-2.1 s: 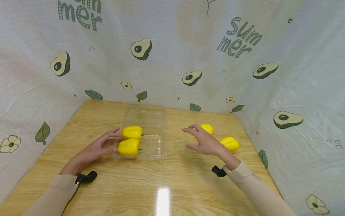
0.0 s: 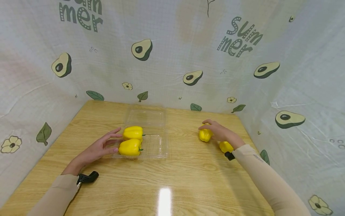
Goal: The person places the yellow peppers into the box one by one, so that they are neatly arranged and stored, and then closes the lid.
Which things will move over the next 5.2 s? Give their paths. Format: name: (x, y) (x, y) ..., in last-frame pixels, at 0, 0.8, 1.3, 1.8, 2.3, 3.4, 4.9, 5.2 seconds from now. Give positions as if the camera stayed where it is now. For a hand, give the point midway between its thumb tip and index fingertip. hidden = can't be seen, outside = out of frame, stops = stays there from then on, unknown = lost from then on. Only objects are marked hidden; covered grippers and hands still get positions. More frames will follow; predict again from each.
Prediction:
yellow bell pepper: (205, 134) (205, 135) (206, 135) (205, 136) (200, 133) (176, 130) (152, 133) (150, 134)
right hand: (208, 134) (207, 135) (209, 135) (205, 135) (200, 133) (175, 130) (152, 133) (150, 134)

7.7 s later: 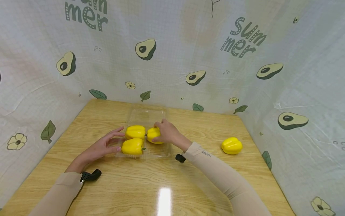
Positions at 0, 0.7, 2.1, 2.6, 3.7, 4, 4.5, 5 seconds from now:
right hand: (153, 135) (153, 135) (158, 133) (175, 131) (215, 141) (224, 143) (231, 145) (233, 145)

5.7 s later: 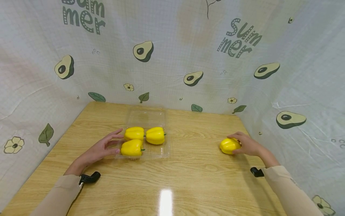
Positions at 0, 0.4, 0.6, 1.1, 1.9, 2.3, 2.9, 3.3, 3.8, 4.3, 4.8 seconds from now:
yellow bell pepper: (230, 146) (229, 147) (228, 147) (223, 145) (215, 143) (209, 141) (193, 137) (183, 135) (168, 137) (159, 140) (154, 143)
right hand: (232, 146) (231, 147) (230, 147) (226, 146) (216, 144) (210, 142) (194, 139) (183, 137) (168, 139) (159, 141) (154, 144)

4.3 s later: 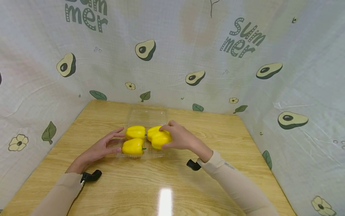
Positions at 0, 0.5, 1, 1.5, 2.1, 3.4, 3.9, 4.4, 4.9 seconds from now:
yellow bell pepper: (161, 140) (156, 143) (155, 145) stops
right hand: (161, 141) (156, 144) (153, 146) stops

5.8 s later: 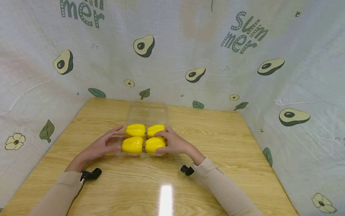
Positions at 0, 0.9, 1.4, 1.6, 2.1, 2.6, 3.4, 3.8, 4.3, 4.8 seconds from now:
right hand: (154, 145) (163, 131) (166, 120) (167, 117) (167, 114) (167, 113) (167, 114) (168, 113) (168, 111) (169, 109)

